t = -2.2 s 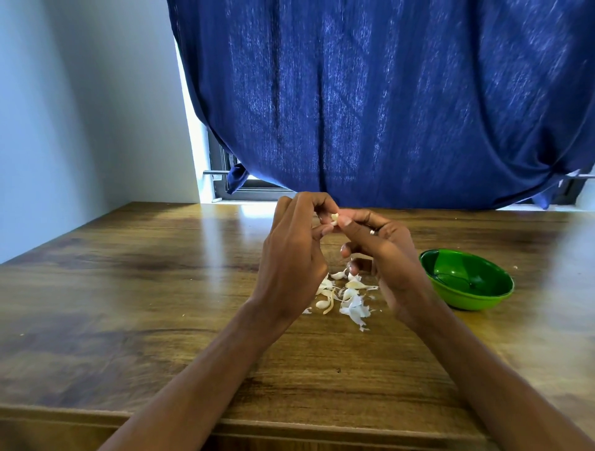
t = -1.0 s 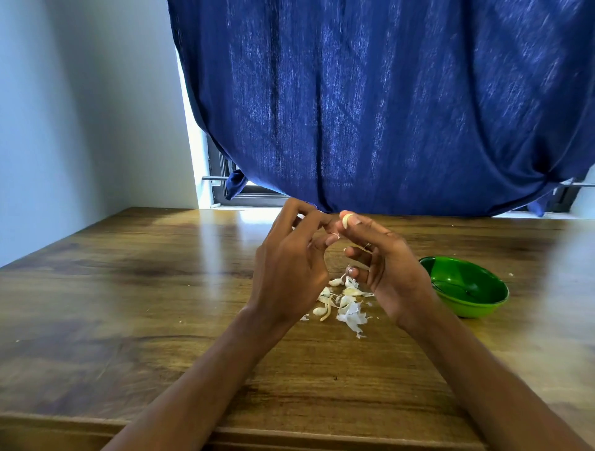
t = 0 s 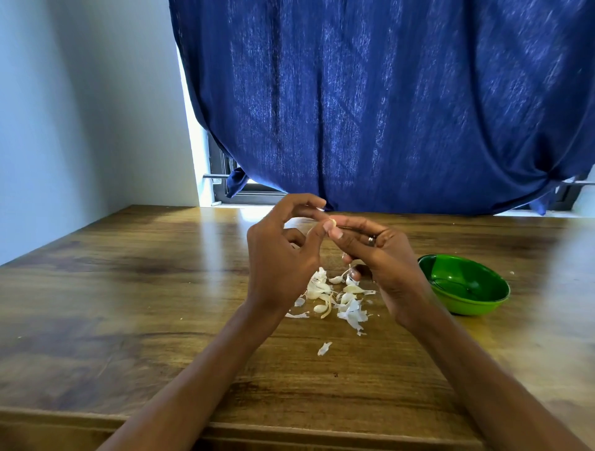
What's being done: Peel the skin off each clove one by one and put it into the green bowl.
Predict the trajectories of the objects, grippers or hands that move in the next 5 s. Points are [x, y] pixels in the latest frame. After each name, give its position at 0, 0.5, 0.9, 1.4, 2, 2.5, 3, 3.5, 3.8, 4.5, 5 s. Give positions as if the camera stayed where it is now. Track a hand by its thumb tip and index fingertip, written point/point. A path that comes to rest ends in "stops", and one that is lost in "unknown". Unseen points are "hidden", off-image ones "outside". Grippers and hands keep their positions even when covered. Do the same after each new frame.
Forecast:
small garlic clove: [332, 223] [334, 223] [328, 229] [326, 232] [327, 229] [326, 231] [327, 233] [327, 235] [327, 235] [335, 223] [332, 225]
left hand: [328, 221]/[319, 205] [331, 225]/[314, 203] [328, 227]/[312, 204] [324, 228]/[308, 213] [322, 227]/[312, 208] [328, 228]/[317, 215] [329, 230]/[317, 217] [324, 233]/[312, 225] [323, 234]/[312, 229] [326, 225]/[312, 208] [326, 225]/[312, 210]
right hand: [331, 233]/[329, 223] [334, 235]/[332, 226] [328, 238]/[328, 231] [327, 240]/[327, 234] [327, 240]/[328, 233] [327, 236]/[325, 230] [325, 236]/[333, 239] [326, 238]/[334, 241] [324, 239]/[333, 241] [335, 230]/[339, 219] [333, 233]/[333, 223]

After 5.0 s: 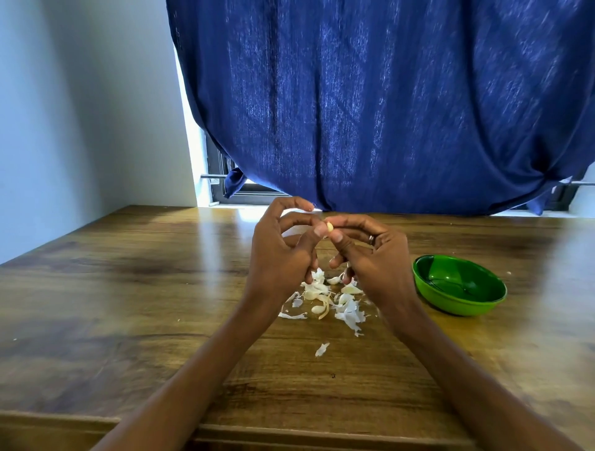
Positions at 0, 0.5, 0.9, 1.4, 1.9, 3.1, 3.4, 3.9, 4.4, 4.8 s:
small garlic clove: [329, 226] [332, 224] [333, 227] [336, 228] [334, 231] [333, 242] [332, 243] [337, 233] [350, 224] [366, 219]
left hand: [323, 226]/[310, 211] [313, 228]/[315, 212] [330, 229]/[316, 209] [335, 232]/[323, 206] [334, 227]/[323, 203] [337, 243]/[328, 206] [331, 243]/[325, 214] [328, 238]/[328, 217] [337, 236]/[330, 211] [329, 245]/[325, 220]
right hand: [330, 234]/[330, 224] [336, 231]/[329, 221] [333, 233]/[324, 222] [336, 231]/[329, 226] [335, 233]/[324, 234] [334, 243]/[328, 243] [333, 241]/[327, 247] [341, 232]/[329, 234] [354, 224]/[341, 217] [367, 220]/[363, 214]

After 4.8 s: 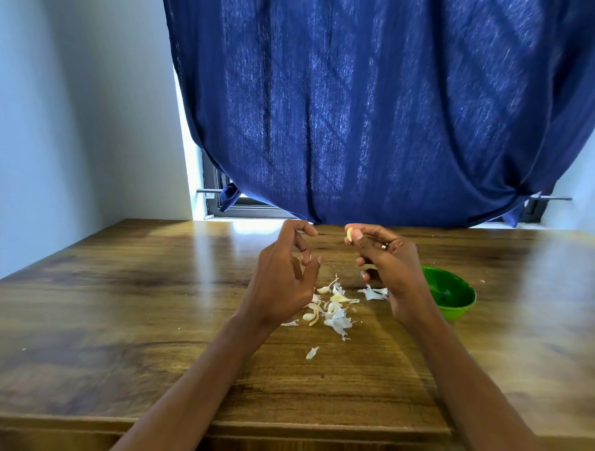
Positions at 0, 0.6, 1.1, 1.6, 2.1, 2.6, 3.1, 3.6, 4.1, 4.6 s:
small garlic clove: [351, 234] [421, 297] stops
garlic clove with long tip: [339, 299] [339, 299] [339, 299] [339, 299] [329, 266] [324, 251] [318, 261] [314, 264] [316, 267] [318, 269]
left hand: [319, 257]/[315, 235] [309, 249]/[316, 247] [295, 239]/[302, 239] [295, 243]/[300, 248] [302, 252]/[312, 250] [317, 259]/[321, 245] [307, 253]/[309, 254] [315, 248]/[308, 251] [320, 259]/[314, 249] [321, 259]/[318, 250]
right hand: [353, 235]/[350, 229] [404, 251]/[404, 246] [403, 253]/[394, 251] [339, 295]/[330, 290] [332, 267]/[328, 261] [328, 254]/[327, 240] [320, 265]/[318, 253] [317, 269]/[315, 259] [317, 272]/[313, 268] [320, 268]/[309, 276]

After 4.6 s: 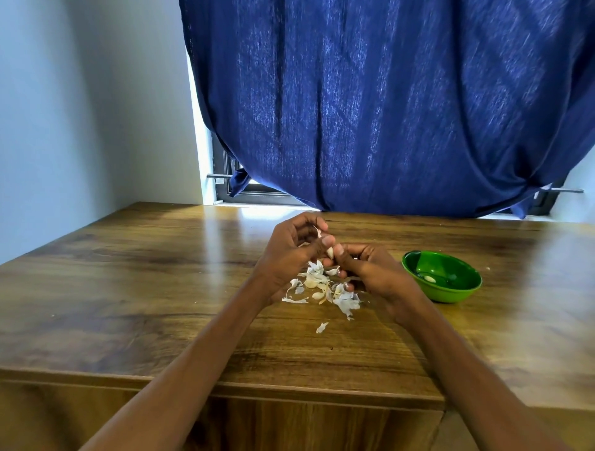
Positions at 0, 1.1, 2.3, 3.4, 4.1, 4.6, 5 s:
garlic clove with long tip: [329, 249] [331, 252] [335, 241] [334, 245] [342, 239] [348, 230] [351, 228]
left hand: [332, 241]/[328, 232] [316, 256]/[322, 246] [331, 236]/[326, 231] [332, 242]/[338, 236] [332, 240]/[341, 235] [331, 234]/[332, 232] [325, 235]/[335, 223]
right hand: [330, 249]/[319, 256] [336, 251]/[329, 240] [339, 245]/[328, 238] [330, 245]/[322, 255] [342, 241]/[331, 248] [348, 230]/[335, 234] [353, 231]/[347, 224]

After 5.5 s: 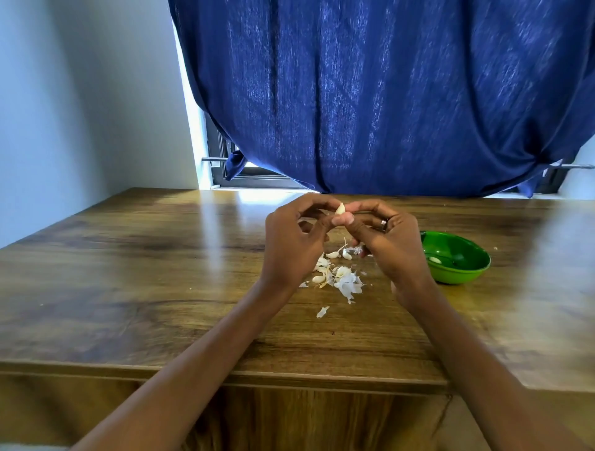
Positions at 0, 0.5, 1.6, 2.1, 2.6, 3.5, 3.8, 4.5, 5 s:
garlic clove with long tip: [340, 210] [339, 216] [343, 212] [341, 213] [339, 221] [338, 224] [337, 223] [335, 226] [333, 230]
left hand: [343, 212]/[336, 205] [340, 220]/[336, 216] [343, 219]/[333, 214] [342, 214]/[330, 213] [339, 214]/[333, 216] [336, 213]/[338, 219] [335, 211]/[339, 218] [329, 220]/[328, 212] [325, 223]/[318, 219]
right hand: [342, 216]/[346, 207] [339, 220]/[344, 213] [344, 215]/[340, 208] [345, 217]/[342, 207] [336, 222]/[332, 215] [336, 228]/[333, 223] [336, 225]/[333, 221] [334, 228]/[333, 224] [330, 230]/[329, 226]

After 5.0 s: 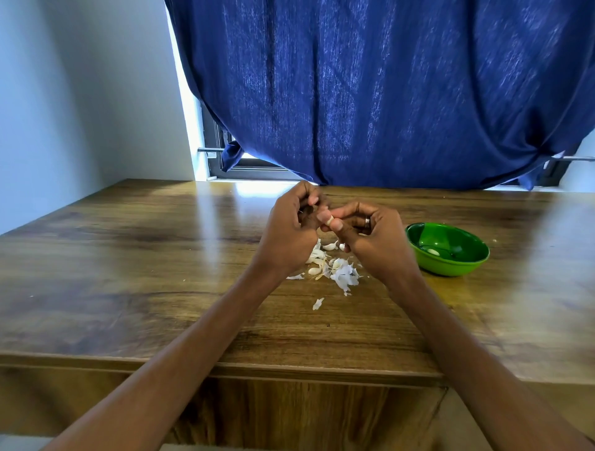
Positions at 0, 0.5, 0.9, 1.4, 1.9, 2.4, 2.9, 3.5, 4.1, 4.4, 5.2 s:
garlic clove with long tip: [329, 220] [329, 216] [334, 205] [334, 203] [336, 205] [340, 203] [344, 200] [357, 192] [351, 195] [342, 202] [334, 205]
left hand: [321, 214]/[314, 210] [324, 211]/[323, 206] [321, 194]/[324, 188] [330, 199]/[326, 194] [329, 202]/[328, 195] [331, 202]/[331, 195] [332, 207]/[334, 198] [343, 218]/[345, 207] [343, 210]/[337, 215] [328, 198]/[327, 192] [331, 207]/[330, 194]
right hand: [326, 221]/[325, 217] [329, 220]/[330, 217] [339, 212]/[334, 206] [339, 209]/[334, 201] [339, 205]/[332, 203] [344, 202]/[336, 201] [347, 199]/[338, 198] [359, 192]/[350, 192] [353, 197]/[349, 193] [346, 205]/[344, 198] [340, 215]/[332, 203]

